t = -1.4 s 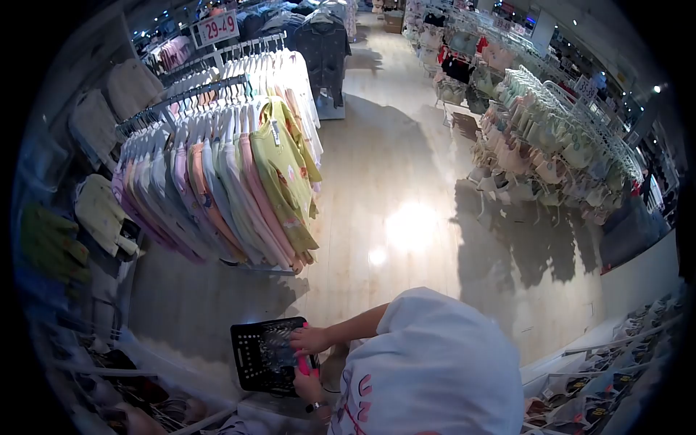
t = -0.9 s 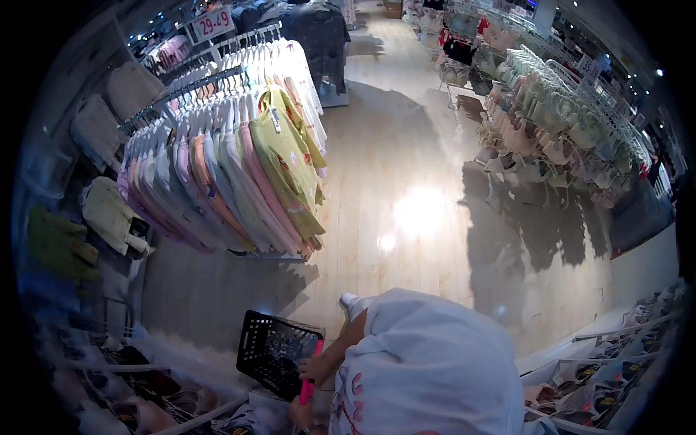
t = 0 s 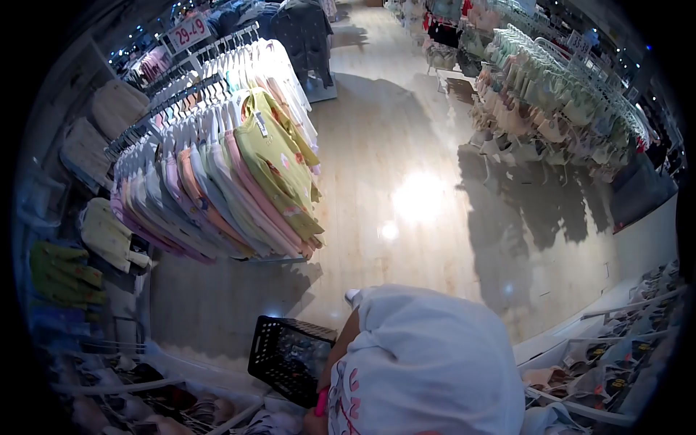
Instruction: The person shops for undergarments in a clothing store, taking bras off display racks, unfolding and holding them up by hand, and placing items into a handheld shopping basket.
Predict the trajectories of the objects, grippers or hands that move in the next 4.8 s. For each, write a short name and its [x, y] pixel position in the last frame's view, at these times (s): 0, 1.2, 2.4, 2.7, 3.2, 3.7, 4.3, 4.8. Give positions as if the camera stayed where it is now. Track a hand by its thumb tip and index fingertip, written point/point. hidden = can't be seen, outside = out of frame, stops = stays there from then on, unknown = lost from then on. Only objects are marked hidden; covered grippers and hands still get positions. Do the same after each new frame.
black shopping basket with pink handle: [289, 360] [290, 360] [262, 367] [261, 369] [282, 368] [279, 368] [275, 367] [265, 368]
off-white padded bra: hidden hidden [313, 353] [313, 353] [313, 353] [317, 352] [299, 349] [302, 344]
left hand: [323, 403]/[321, 404] [326, 413]/[320, 412] [310, 418]/[307, 428] [317, 422]/[313, 426] [327, 429]/[328, 430] [320, 429]/[323, 429] [311, 424]/[313, 425] [307, 427]/[307, 426]
right hand: [347, 322]/[344, 312] [340, 321]/[340, 314] [302, 316]/[304, 315] [286, 344]/[285, 343] [299, 334]/[297, 333] [341, 357]/[342, 358] [310, 352]/[313, 352] [307, 340]/[308, 329]

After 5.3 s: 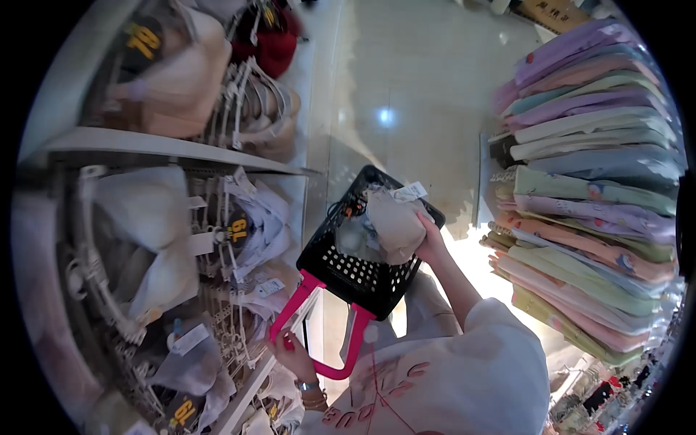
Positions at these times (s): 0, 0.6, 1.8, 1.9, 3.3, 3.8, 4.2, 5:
black shopping basket with pink handle: [364, 248] [375, 288] [433, 301] stops
off-white padded bra: [396, 223] [514, 334] outside outside outside [415, 432] [423, 421] outside
left hand: [289, 335]/[288, 330] [301, 339]/[298, 334] outside outside outside outside outside [307, 412]/[354, 396]
right hand: [420, 213]/[404, 210] [562, 279]/[517, 234] [556, 406]/[569, 379] [567, 408]/[574, 379] [468, 360]/[479, 328] [443, 337]/[445, 318] [460, 361]/[467, 360] [585, 368]/[591, 344]

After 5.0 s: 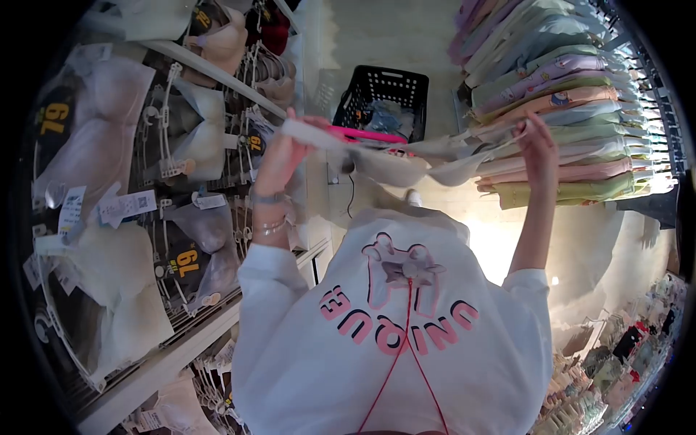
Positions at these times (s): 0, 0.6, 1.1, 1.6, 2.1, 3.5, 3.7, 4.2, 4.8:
black shopping basket with pink handle: [383, 107] [383, 107] [383, 107] [383, 107] [395, 92] [421, 246] [438, 261] [473, 294] [468, 319]
off-white padded bra: [422, 165] [444, 55] [434, 131] [425, 100] [380, 125] [452, 261] [460, 272] [494, 286] [473, 277]
left hand: [291, 113]/[323, 123] [251, 1]/outside [332, 78]/[354, 93] [323, 55]/[346, 64] [356, 128]/[349, 138] [449, 270]/[446, 270] [458, 281]/[456, 285] [494, 295]/[496, 298] [490, 269]/[489, 268]
right hand: [531, 128]/[524, 113] [592, 48]/[587, 41] [522, 88]/[517, 79] [514, 34]/[506, 23] [390, 132]/[389, 135] [467, 263]/[473, 258] [471, 269]/[476, 264] [498, 277]/[500, 269] [488, 252]/[488, 247]

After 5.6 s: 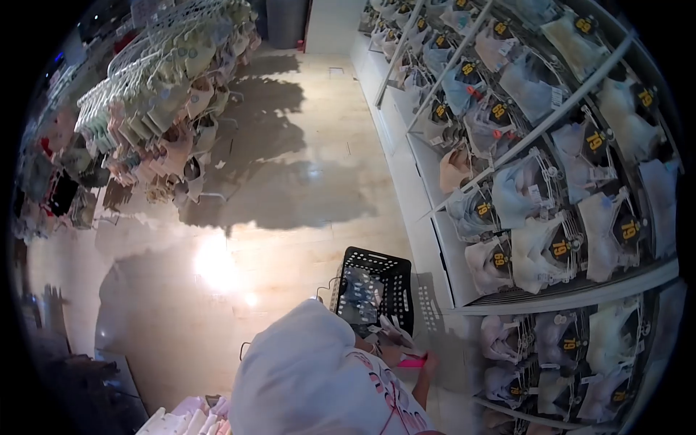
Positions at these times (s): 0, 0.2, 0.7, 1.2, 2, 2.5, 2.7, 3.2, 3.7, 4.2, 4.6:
black shopping basket with pink handle: [373, 296] [371, 279] [361, 226] [359, 169] [353, 107] [347, 87] [349, 82] [357, 68] [350, 55] [340, 44] [336, 41]
off-white padded bra: [394, 336] [394, 317] [390, 255] [385, 181] [369, 115] [359, 96] [361, 91] [370, 72] [360, 59] [349, 45] [344, 40]
left hand: [396, 351]/[391, 351] [400, 335]/[395, 336] [397, 271]/[392, 274] [390, 192]/[386, 196] [370, 120]/[367, 122] [361, 96]/[356, 100] [362, 91]/[357, 95] [371, 73]/[366, 78] [359, 62]/[356, 65] [351, 46]/[347, 50] [348, 41]/[345, 45]
right hand: [428, 350]/[422, 358] [431, 329]/[425, 338] [428, 261]/[424, 269] [415, 188]/[412, 197] [392, 124]/[389, 130] [383, 106]/[379, 111] [383, 98]/[380, 105] [385, 82]/[383, 86] [373, 65]/[372, 69] [364, 55]/[362, 59] [362, 49]/[359, 53]

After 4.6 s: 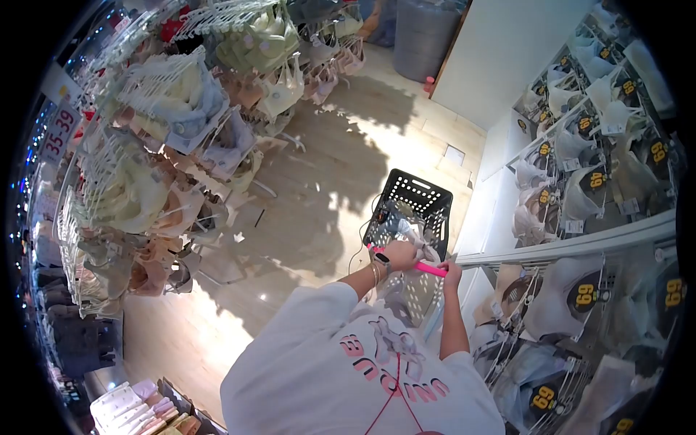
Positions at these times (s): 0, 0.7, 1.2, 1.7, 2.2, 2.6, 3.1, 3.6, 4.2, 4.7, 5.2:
black shopping basket with pink handle: [409, 217] [410, 176] [409, 163] [413, 157] [416, 158] [416, 154] [418, 143] [420, 128] [425, 117] [429, 109] [429, 109]
off-white padded bra: [418, 241] [442, 173] [446, 146] [445, 129] [441, 122] [442, 115] [448, 108] [450, 89] [452, 74] [466, 62] [494, 75]
left hand: [419, 255]/[409, 257] [433, 178]/[425, 181] [438, 151]/[430, 156] [441, 134]/[431, 140] [439, 128]/[431, 132] [438, 120]/[430, 123] [440, 104]/[435, 104] [437, 84]/[433, 84] [446, 71]/[438, 71] [453, 52]/[451, 54] [470, 61]/[473, 64]
right hand: [450, 259]/[440, 265] [458, 185]/[450, 189] [459, 162]/[452, 167] [461, 149]/[457, 156] [462, 141]/[461, 148] [457, 134]/[457, 141] [454, 119]/[458, 127] [453, 95]/[455, 104] [463, 83]/[460, 84] [490, 80]/[490, 81] [516, 90]/[518, 92]

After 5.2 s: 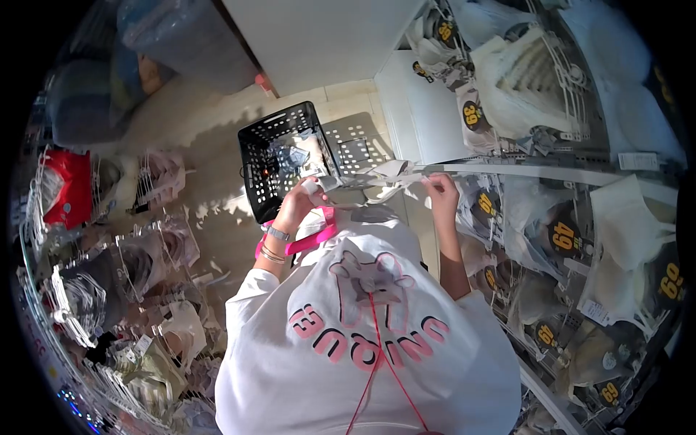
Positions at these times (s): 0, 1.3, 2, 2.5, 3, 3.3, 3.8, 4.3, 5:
black shopping basket with pink handle: [288, 163] [288, 163] [288, 163] [288, 163] [288, 163] [288, 163] [288, 163] [303, 179] [323, 209]
off-white padded bra: [370, 179] [357, 194] [360, 115] [315, 185] [301, 218] [303, 228] [302, 258] [289, 289] [257, 280]
left hand: [309, 187]/[318, 182] [298, 179]/[308, 187] [196, 114]/[210, 110] [253, 194]/[262, 198] [288, 231]/[288, 228] [290, 236]/[288, 236] [287, 263]/[285, 263] [277, 284]/[271, 284] [257, 268]/[251, 265]
right hand: [426, 182]/[431, 179] [405, 176]/[408, 176] [489, 97]/[486, 96] [367, 159]/[369, 158] [316, 215]/[317, 214] [317, 222]/[318, 220] [317, 258]/[319, 253] [303, 294]/[306, 289] [253, 293]/[256, 293]

